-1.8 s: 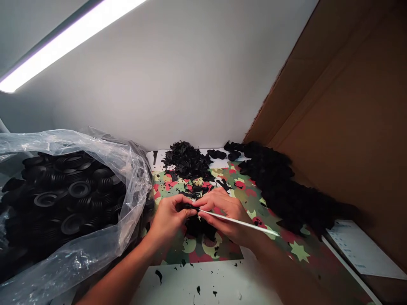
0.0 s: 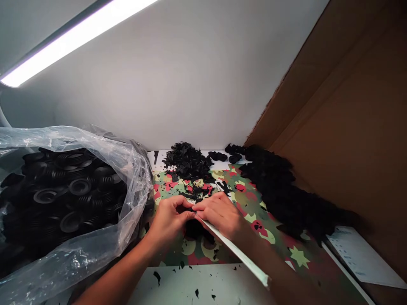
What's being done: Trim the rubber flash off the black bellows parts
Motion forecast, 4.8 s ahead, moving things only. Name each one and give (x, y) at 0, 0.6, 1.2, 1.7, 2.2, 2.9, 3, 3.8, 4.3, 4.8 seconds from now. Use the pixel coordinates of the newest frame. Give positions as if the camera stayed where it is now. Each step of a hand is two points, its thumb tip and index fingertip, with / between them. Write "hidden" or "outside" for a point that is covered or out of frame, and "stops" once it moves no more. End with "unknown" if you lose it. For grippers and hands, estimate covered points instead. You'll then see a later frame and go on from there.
white flat trimming tool: (230, 246) (235, 230) (233, 219) (227, 216) (204, 226) (211, 224) (211, 223) (210, 228) (208, 241) (206, 248)
black rubber bellows part: (187, 210) (187, 210) (190, 208) (194, 208) (194, 207) (193, 203) (193, 202) (191, 202) (191, 209) (194, 208)
left hand: (196, 214)/(193, 213) (197, 215)/(193, 215) (199, 213)/(193, 210) (196, 211)/(205, 203) (191, 203)/(200, 197) (191, 198)/(193, 195) (195, 199)/(194, 196) (198, 206)/(199, 197) (191, 213)/(199, 213) (199, 199)/(197, 210)
right hand: (199, 212)/(198, 221) (199, 215)/(199, 220) (207, 196)/(204, 202) (211, 191)/(202, 191) (196, 203)/(191, 206) (195, 207)/(193, 196) (198, 205)/(195, 198) (198, 202)/(198, 209) (196, 211)/(202, 224) (197, 212)/(200, 226)

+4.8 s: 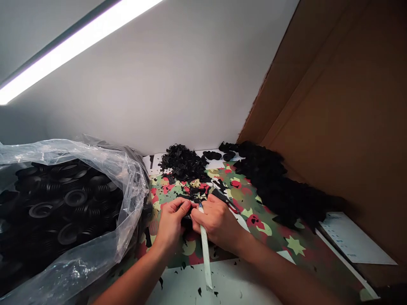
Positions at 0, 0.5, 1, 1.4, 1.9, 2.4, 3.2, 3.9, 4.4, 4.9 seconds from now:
white flat trimming tool: (205, 248) (209, 255) (228, 233) (233, 231) (231, 234) (215, 225) (210, 227) (239, 211) (229, 223) (225, 228)
black rubber bellows part: hidden hidden hidden hidden hidden (199, 209) (191, 197) (188, 198) (185, 201) (185, 203)
left hand: (195, 200)/(194, 211) (177, 191)/(184, 193) (197, 208)/(193, 194) (195, 206)/(190, 196) (194, 207)/(193, 199) unknown
right hand: (195, 213)/(199, 227) (189, 216)/(196, 230) (196, 199)/(198, 214) (198, 199)/(202, 212) (200, 198)/(205, 214) (195, 210)/(207, 210) (190, 205)/(202, 213) (216, 188)/(199, 186) (196, 208)/(200, 213) (194, 209)/(195, 216)

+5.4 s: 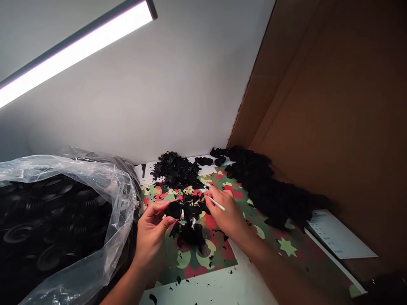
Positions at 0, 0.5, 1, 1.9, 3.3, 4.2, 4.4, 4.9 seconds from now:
white flat trimming tool: (215, 202) (217, 222) (190, 233) (182, 281) (216, 202) (229, 242) (228, 245) (230, 209)
black rubber bellows part: (174, 210) (178, 209) (180, 212) (164, 209) (180, 216) (176, 222) stops
left hand: (175, 216)/(168, 207) (177, 211)/(174, 202) (176, 212)/(177, 207) (164, 196)/(168, 209) (188, 221)/(181, 213) (183, 220)/(182, 223) (182, 220)/(183, 223) (184, 223)/(183, 222)
right hand: (208, 195)/(208, 202) (194, 205)/(184, 200) (187, 214)/(193, 224) (178, 238)/(189, 251) (188, 215)/(195, 226) (193, 227)/(190, 231) (193, 228)/(187, 230) (201, 201)/(202, 207)

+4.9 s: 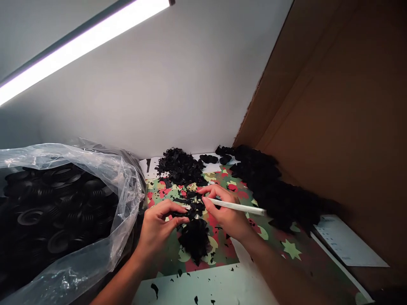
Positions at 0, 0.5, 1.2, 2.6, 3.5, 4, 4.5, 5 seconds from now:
white flat trimming tool: (235, 206) (213, 199) (203, 231) (238, 231) (222, 224) (230, 236) (228, 232) (229, 229)
left hand: (188, 217)/(187, 215) (195, 220)/(190, 212) (189, 215)/(185, 200) (179, 211)/(182, 212) (182, 215)/(183, 215) (185, 216)/(185, 216) stops
right hand: (205, 196)/(206, 202) (190, 207)/(196, 215) (188, 215)/(191, 223) (199, 213)/(200, 214) (204, 199)/(200, 206) (195, 221)/(194, 228) (194, 219)/(192, 226) (198, 206)/(195, 216)

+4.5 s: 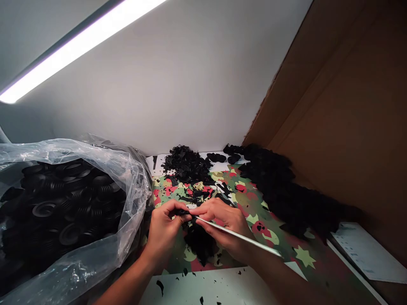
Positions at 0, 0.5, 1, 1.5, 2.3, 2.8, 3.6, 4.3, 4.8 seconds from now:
white flat trimming tool: (237, 235) (238, 232) (237, 234) (244, 218) (224, 242) (368, 212) (230, 241) (241, 204) (251, 200)
black rubber bellows part: (183, 214) (183, 213) (184, 214) (185, 216) (188, 216) (189, 219) (183, 215) (188, 212) (191, 210)
left hand: (191, 214)/(190, 215) (192, 215)/(190, 214) (191, 217)/(190, 216) (193, 218)/(192, 217) (194, 220)/(193, 219) (198, 225)/(197, 215) (193, 219)/(187, 219) (196, 221)/(192, 214) (194, 214)/(190, 202)
right hand: (201, 219)/(198, 225) (205, 206)/(202, 216) (199, 219)/(201, 226) (206, 205)/(208, 214) (204, 204)/(200, 214) (307, 200)/(317, 213) (193, 222)/(191, 228) (212, 190)/(211, 196) (218, 185)/(220, 194)

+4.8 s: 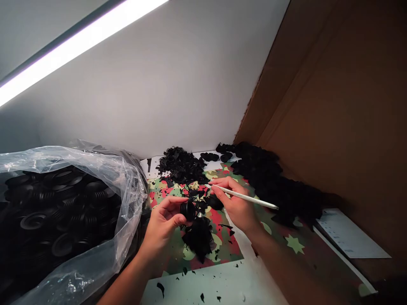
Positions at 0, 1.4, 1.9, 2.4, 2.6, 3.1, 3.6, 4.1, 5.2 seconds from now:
white flat trimming tool: (243, 197) (239, 215) (230, 227) (234, 217) (234, 222) (235, 230) (230, 241) (232, 231) (238, 215)
black rubber bellows part: (187, 210) (186, 213) (184, 216) (185, 214) (184, 214) (181, 217) (180, 219) (180, 218) (188, 217)
left hand: (190, 214)/(186, 203) (194, 217)/(191, 209) (193, 217)/(190, 209) (193, 218)/(187, 208) (195, 219)/(187, 209) (194, 219)/(188, 218) (194, 219)/(187, 220) (194, 219)/(188, 219) (197, 224)/(191, 213)
right hand: (212, 184)/(215, 192) (202, 206)/(202, 212) (195, 216)/(195, 221) (199, 207)/(196, 212) (198, 213)/(198, 221) (197, 218)/(195, 223) (196, 218)/(192, 227) (197, 217)/(195, 223) (207, 198)/(204, 202)

